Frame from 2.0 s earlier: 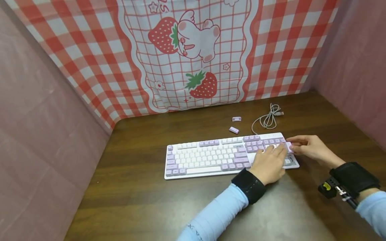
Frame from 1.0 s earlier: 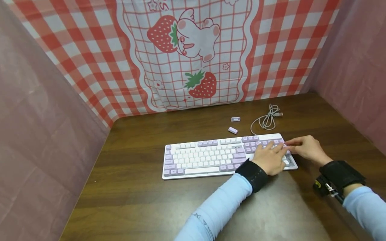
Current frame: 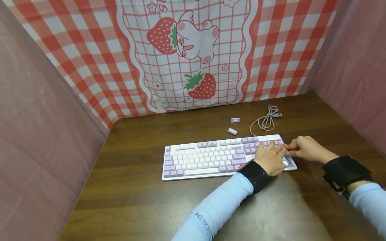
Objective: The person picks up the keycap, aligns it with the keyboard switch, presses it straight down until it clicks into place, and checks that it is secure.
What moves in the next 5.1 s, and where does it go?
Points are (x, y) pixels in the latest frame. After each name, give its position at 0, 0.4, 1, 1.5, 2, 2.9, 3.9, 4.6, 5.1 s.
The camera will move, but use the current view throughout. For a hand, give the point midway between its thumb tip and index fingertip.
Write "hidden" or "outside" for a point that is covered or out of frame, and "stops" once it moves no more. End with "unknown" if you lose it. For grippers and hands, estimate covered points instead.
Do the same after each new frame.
left hand: (289, 157) (290, 155) (287, 157) (290, 154) (286, 153) (285, 155) (287, 157) (262, 164) (198, 164)
right hand: (288, 154) (289, 152) (287, 152) (289, 151) (288, 149) (286, 150) (290, 154) (289, 156) (262, 137)

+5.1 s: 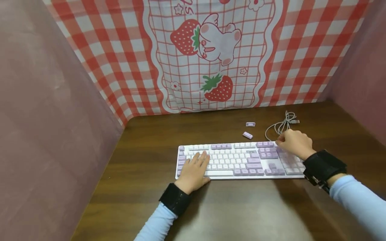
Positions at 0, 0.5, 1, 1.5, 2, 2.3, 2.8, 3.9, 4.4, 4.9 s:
purple wide keycap: (250, 124) (250, 124) (250, 124) (247, 124) (247, 125) (247, 126) (247, 129) (243, 134) (247, 141) (250, 146)
left hand: (214, 166) (193, 165) stops
right hand: (280, 142) (257, 133) (253, 126) (251, 129) (251, 130) (248, 129) (250, 132) (246, 135) (250, 142) (254, 149)

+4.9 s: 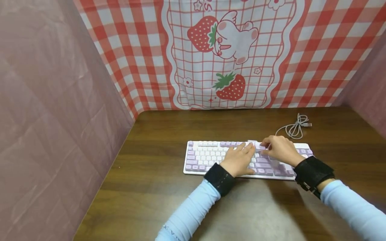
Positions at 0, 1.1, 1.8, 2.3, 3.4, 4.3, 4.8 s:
left hand: (257, 159) (266, 160) (266, 159) (267, 158) (267, 161) (267, 162) (267, 165)
right hand: (264, 150) (266, 149) (267, 148) (268, 150) (268, 156) stops

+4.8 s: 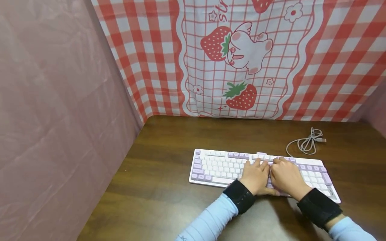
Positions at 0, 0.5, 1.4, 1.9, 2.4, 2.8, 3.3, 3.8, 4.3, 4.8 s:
purple long keycap: (262, 154) (262, 154) (262, 154) (259, 153) (258, 152) (254, 150) (252, 150) (254, 148) (258, 146) (259, 152)
left hand: (277, 178) (274, 176) (207, 169) stops
right hand: (278, 171) (278, 170) (266, 152) (262, 154) (263, 153) (260, 153) (254, 147) (257, 148) (258, 147) (260, 153)

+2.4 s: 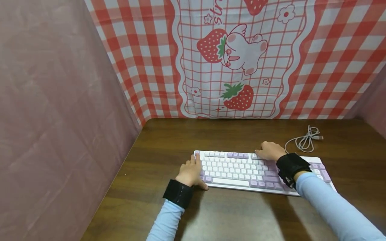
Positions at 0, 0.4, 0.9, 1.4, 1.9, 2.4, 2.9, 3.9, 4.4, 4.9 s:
purple long keycap: (257, 151) (252, 149) (251, 149) (252, 148) (257, 145) (257, 151) (258, 165) (311, 176) (333, 181) (335, 187)
left hand: (206, 170) (205, 169) (206, 170) (206, 170) (206, 170) (206, 169) (207, 169) (307, 186) (330, 190) (334, 191)
right hand: (262, 152) (259, 152) (252, 147) (255, 148) (257, 147) (259, 152) (260, 167) (311, 176) (336, 179) (338, 187)

